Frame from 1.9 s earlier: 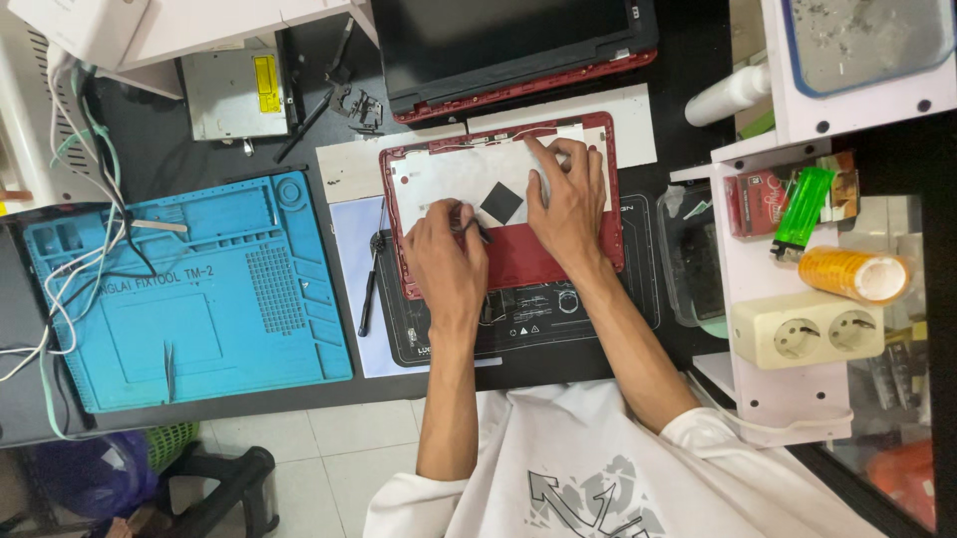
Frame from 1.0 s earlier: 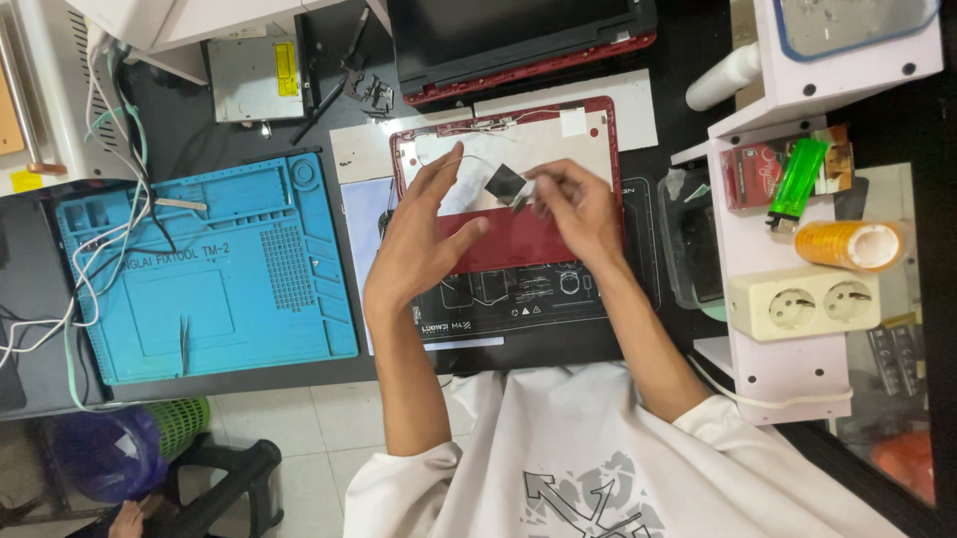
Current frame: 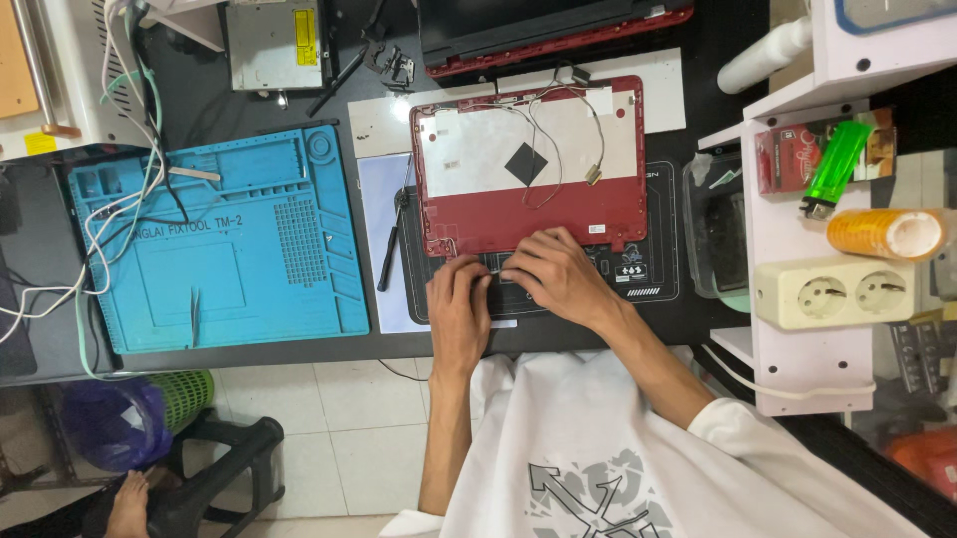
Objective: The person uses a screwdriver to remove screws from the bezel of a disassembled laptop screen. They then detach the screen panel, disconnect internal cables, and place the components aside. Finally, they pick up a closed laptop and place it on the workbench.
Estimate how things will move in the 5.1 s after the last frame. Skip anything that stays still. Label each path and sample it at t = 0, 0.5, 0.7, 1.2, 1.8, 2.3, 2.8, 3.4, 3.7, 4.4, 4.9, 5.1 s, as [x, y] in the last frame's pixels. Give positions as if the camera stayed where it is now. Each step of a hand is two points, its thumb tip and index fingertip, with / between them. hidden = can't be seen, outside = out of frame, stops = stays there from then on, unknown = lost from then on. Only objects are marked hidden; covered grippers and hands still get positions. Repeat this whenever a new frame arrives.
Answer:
red laptop lid cover with foil lining: [529, 167] [529, 167] [529, 167] [529, 167] [529, 167] [529, 167] [529, 167] [529, 167] [529, 167] [529, 176] [538, 186] [536, 187]
thin antenna wires: [446, 245] [446, 245] [446, 245] [451, 237] [445, 245] [448, 235] [446, 227] [466, 198] [498, 157] [512, 117] [458, 145] [468, 126]
left hand: [484, 279]/[479, 269] [453, 275]/[448, 251] [455, 277]/[452, 248] [453, 280]/[448, 251] stops
right hand: [508, 276]/[512, 266] [496, 263]/[505, 246] [478, 272]/[486, 248] [460, 233]/[469, 232] [456, 247]/[460, 246] [449, 242]/[456, 236] [443, 225]/[449, 225] [485, 188]/[480, 195] [507, 138]/[496, 141] [495, 102]/[490, 112] [444, 158]/[456, 155] [448, 124]/[452, 134]

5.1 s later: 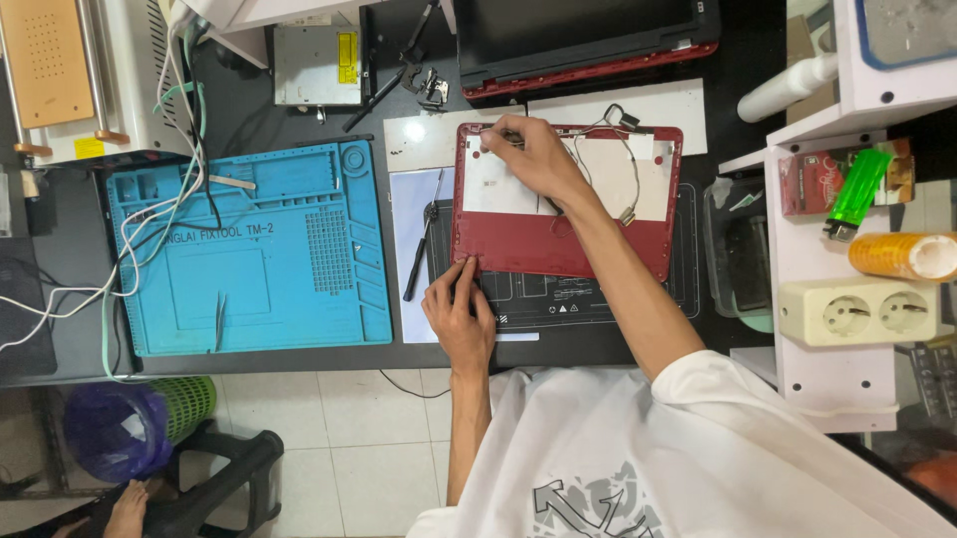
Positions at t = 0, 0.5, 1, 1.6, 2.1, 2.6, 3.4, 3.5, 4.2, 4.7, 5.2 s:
red laptop lid cover with foil lining: [565, 202] [568, 206] [574, 216] [574, 221] [574, 222] [572, 225] [570, 224] [568, 228] [581, 222] [581, 112] [589, 46]
thin antenna wires: [505, 139] [557, 139] [581, 153] [578, 167] [628, 194] [644, 209] [628, 17] stops
left hand: [472, 290]/[472, 260] [471, 287]/[471, 260] [470, 288]/[471, 262] [470, 289]/[472, 263] [469, 291]/[472, 263] [467, 290]/[471, 265] [466, 291]/[469, 265] [468, 289]/[467, 266] [469, 273]/[451, 254] [450, 180]/[437, 164] [460, 129]/[451, 109]
right hand: [486, 136]/[487, 146] [536, 134]/[548, 137] [591, 130]/[580, 147] [579, 159]/[569, 174] [671, 161]/[663, 182] [667, 207]/[671, 224] [586, 260]/[603, 228] [620, 281]/[656, 243] [669, 282]/[705, 243] [681, 153]/[727, 108] [694, 73]/[732, 34]

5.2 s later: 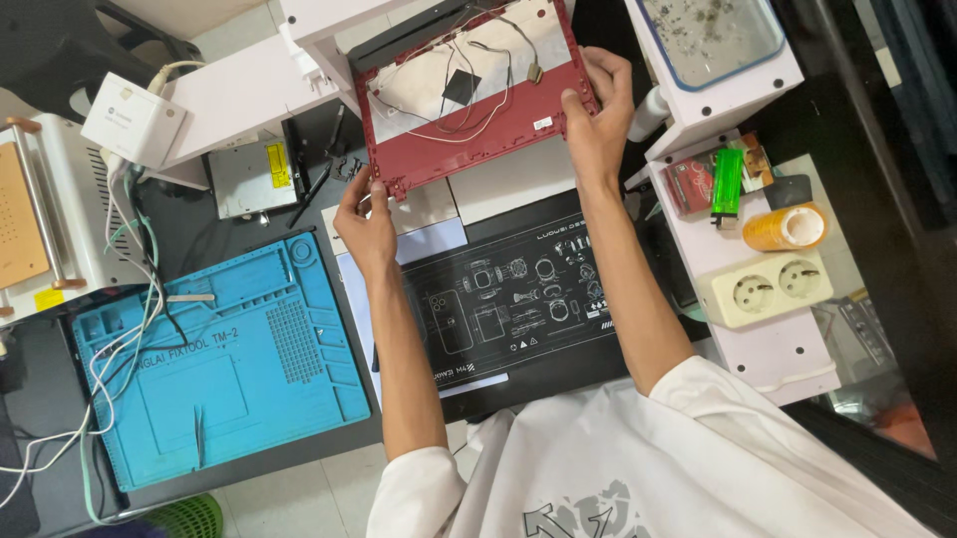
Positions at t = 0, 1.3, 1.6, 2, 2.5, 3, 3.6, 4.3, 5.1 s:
red laptop lid cover with foil lining: [471, 90] [467, 63] [469, 61] [465, 58] [463, 49] [460, 82] [480, 244] [484, 288] [448, 271]
red laptop base with black screen panel: [404, 33] [404, 33] [404, 33] [491, 146] [491, 141] [482, 177] [502, 340] [504, 382] [448, 361]
black screwdriver: [361, 322] [361, 322] [361, 322] [361, 322] [361, 322] [361, 322] [361, 322] [361, 322] [355, 350]
left hand: [380, 187]/[369, 170] [375, 130]/[380, 146] [376, 129]/[379, 149] [373, 130]/[380, 149] [368, 128]/[386, 150] [353, 153]/[372, 172] [374, 302]/[379, 308] [394, 342]/[390, 347] [361, 339]/[357, 343]
right hand: [568, 92]/[588, 53] [561, 54]/[563, 63] [565, 55]/[565, 64] [563, 64]/[567, 56] [568, 55]/[576, 39] [567, 97]/[580, 74] [596, 265]/[594, 237] [581, 289]/[592, 276] [458, 182]/[455, 149]

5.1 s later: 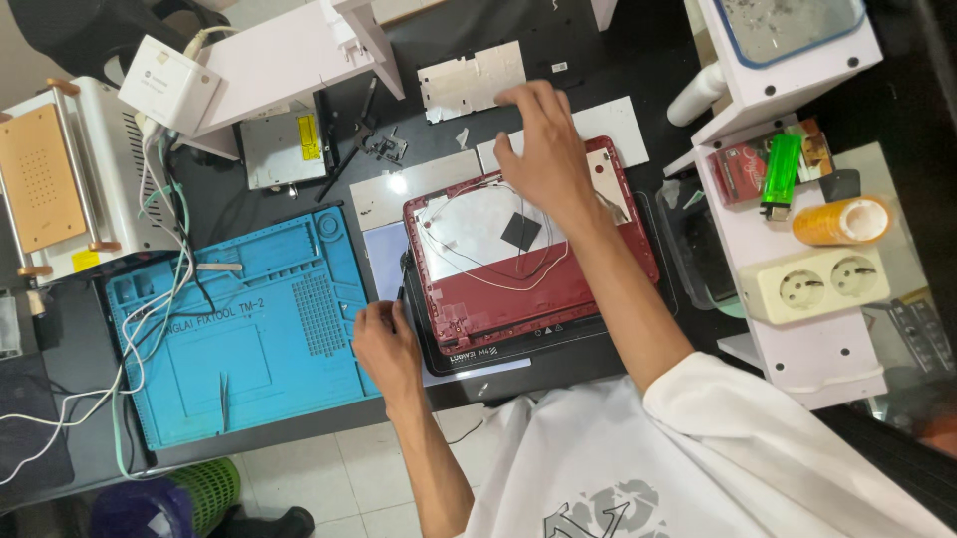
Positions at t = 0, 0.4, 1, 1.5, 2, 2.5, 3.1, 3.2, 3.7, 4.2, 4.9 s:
red laptop lid cover with foil lining: [526, 239] [526, 239] [526, 239] [526, 239] [526, 239] [526, 239] [526, 239] [483, 227] [488, 219] stops
red laptop base with black screen panel: [538, 323] [538, 323] [538, 323] [538, 323] [538, 323] [538, 323] [538, 323] [493, 313] [507, 307] [519, 309] [530, 313]
black and silver access panel: [498, 76] [477, 61] [458, 35] [489, 244] [500, 261] [483, 253] stops
pair of metal hinges: [386, 146] [386, 146] [386, 146] [386, 146] [373, 142] [458, 226] [463, 258] stops
black screwdriver: [398, 303] [353, 276] [347, 265] [346, 270] [344, 275] stops
left hand: [398, 302]/[392, 306] [369, 303]/[364, 309] [361, 298]/[357, 306] [350, 180]/[341, 143] [366, 152]/[367, 138] [427, 268]/[447, 239] [411, 271]/[401, 252] [385, 270]/[363, 254] [395, 273]/[392, 271] [382, 277]/[402, 275] [375, 290]/[389, 279]
right hand: [505, 141]/[505, 105] [503, 99]/[479, 8] [485, 77]/outside [523, 277]/[482, 197] [531, 293]/[503, 216] [525, 235]/[528, 185] [579, 202]/[607, 161] [582, 198]/[611, 162] [578, 202]/[588, 183] [583, 206]/[578, 188] [587, 207]/[594, 157]

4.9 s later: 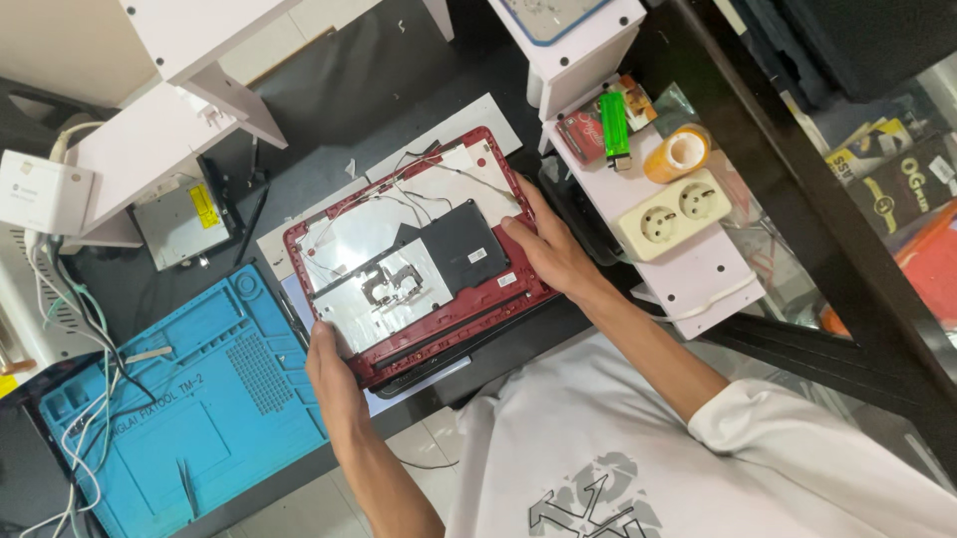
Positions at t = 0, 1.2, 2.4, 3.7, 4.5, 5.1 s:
red laptop lid cover with foil lining: [411, 248] outside outside outside stops
red laptop base with black screen panel: [456, 333] outside outside outside stops
left hand: [319, 327]/[336, 312] outside outside outside outside outside
right hand: [507, 222]/[510, 173] outside outside outside outside outside

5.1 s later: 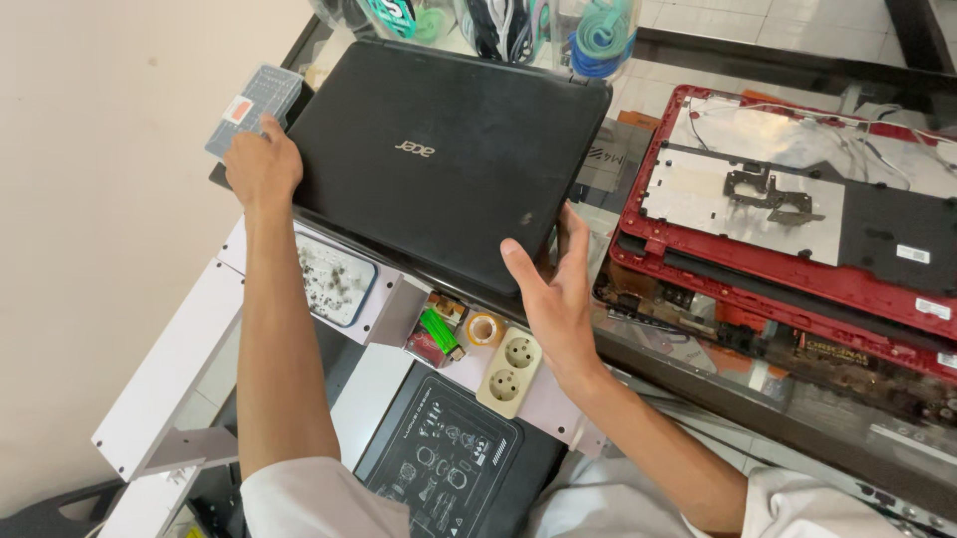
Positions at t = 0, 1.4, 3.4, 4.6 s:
closed black Acer laptop: [441, 157] [441, 178] [306, 416] [400, 484]
left hand: [267, 115]/[272, 154] [297, 98]/[273, 145] unknown
right hand: [510, 246]/[549, 198] [522, 265]/[568, 187] [422, 360]/[428, 287] [394, 412]/[388, 380]

